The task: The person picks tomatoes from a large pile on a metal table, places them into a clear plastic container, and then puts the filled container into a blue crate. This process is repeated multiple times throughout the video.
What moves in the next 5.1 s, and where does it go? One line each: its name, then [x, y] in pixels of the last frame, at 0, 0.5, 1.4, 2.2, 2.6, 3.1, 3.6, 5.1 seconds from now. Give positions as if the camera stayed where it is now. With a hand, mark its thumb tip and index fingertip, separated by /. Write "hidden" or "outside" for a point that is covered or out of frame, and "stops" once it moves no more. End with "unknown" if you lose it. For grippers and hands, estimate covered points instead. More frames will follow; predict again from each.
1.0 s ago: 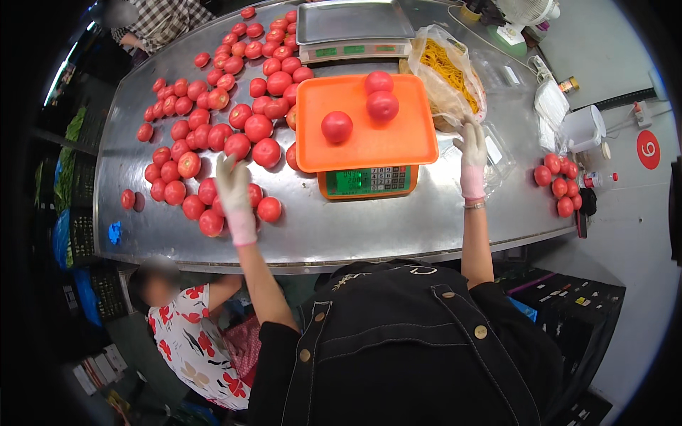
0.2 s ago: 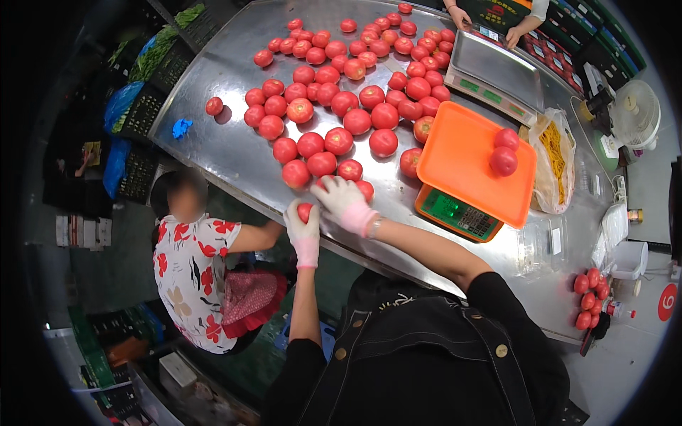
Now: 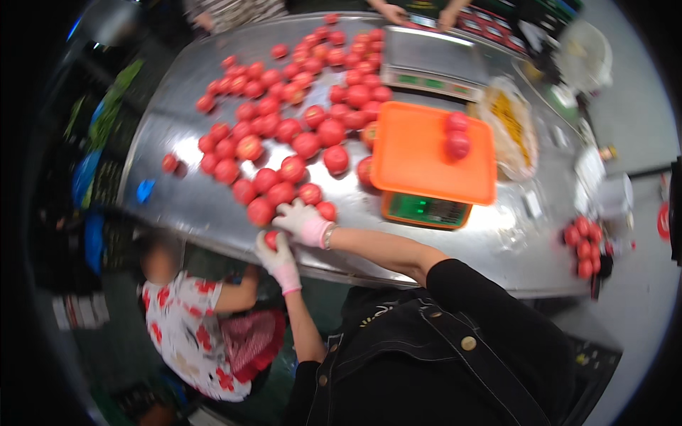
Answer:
red tomato: [272, 240] [282, 228] [285, 235] stops
red tomato: [286, 213] [422, 155] [419, 156] [526, 213] [517, 230] [523, 236] stops
red tomato: [457, 145] [457, 145] [457, 145] [525, 225] [524, 234] [518, 253] [521, 251] [515, 266]
red tomato: [456, 124] [456, 124] [456, 124] [456, 124] [456, 124] [456, 124] [491, 137] hidden
clear plastic clamshell container: [514, 216] [514, 216] [514, 216] [514, 216] [514, 216] [514, 216] [514, 216] [503, 246]
left hand: [281, 235]/[265, 232] [282, 221]/[266, 213] [419, 171]/[408, 135] [510, 222]/[522, 204] [504, 239]/[512, 222] [500, 174]/[507, 153] [497, 146]/[486, 122] [487, 212]/[483, 225]
right hand: [291, 234]/[282, 222] [426, 159]/[433, 129] [472, 161]/[484, 142] [513, 231]/[525, 214] [516, 244]/[518, 226] [505, 265]/[512, 242] [514, 247]/[512, 241] [530, 255]/[533, 242]

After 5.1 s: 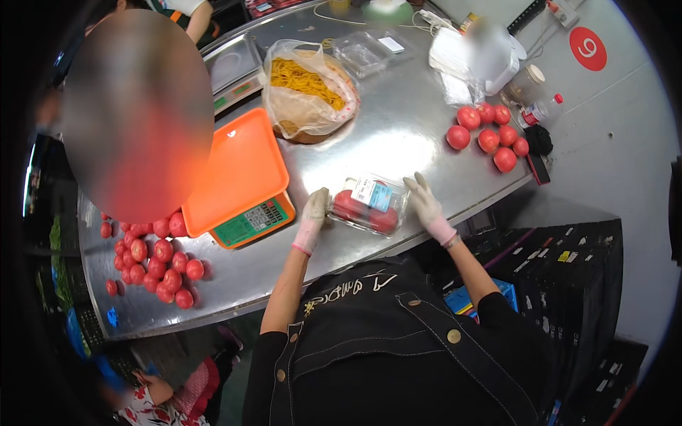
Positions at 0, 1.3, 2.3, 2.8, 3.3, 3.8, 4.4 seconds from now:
red tomato: [347, 203] [359, 215] [352, 215] [354, 216] [341, 210] hidden hidden
red tomato: [383, 218] [383, 218] [383, 218] [389, 226] [377, 226] [370, 221] [360, 214]
clear plastic clamshell container: [368, 204] [379, 195] [379, 195] [375, 215] [367, 216] [365, 176] [376, 200]
left hand: [319, 187]/[329, 199] [369, 217]/[363, 192] [363, 202]/[347, 186] [341, 214]/[338, 206] [328, 219]/[326, 205] [348, 187]/[336, 174] [333, 183]/[337, 188]
right hand: [409, 194]/[409, 177] [381, 205]/[376, 188] [442, 147]/[426, 147] [412, 218]/[413, 209] [401, 210]/[400, 208] [319, 73]/[319, 71] [356, 169]/[360, 180]

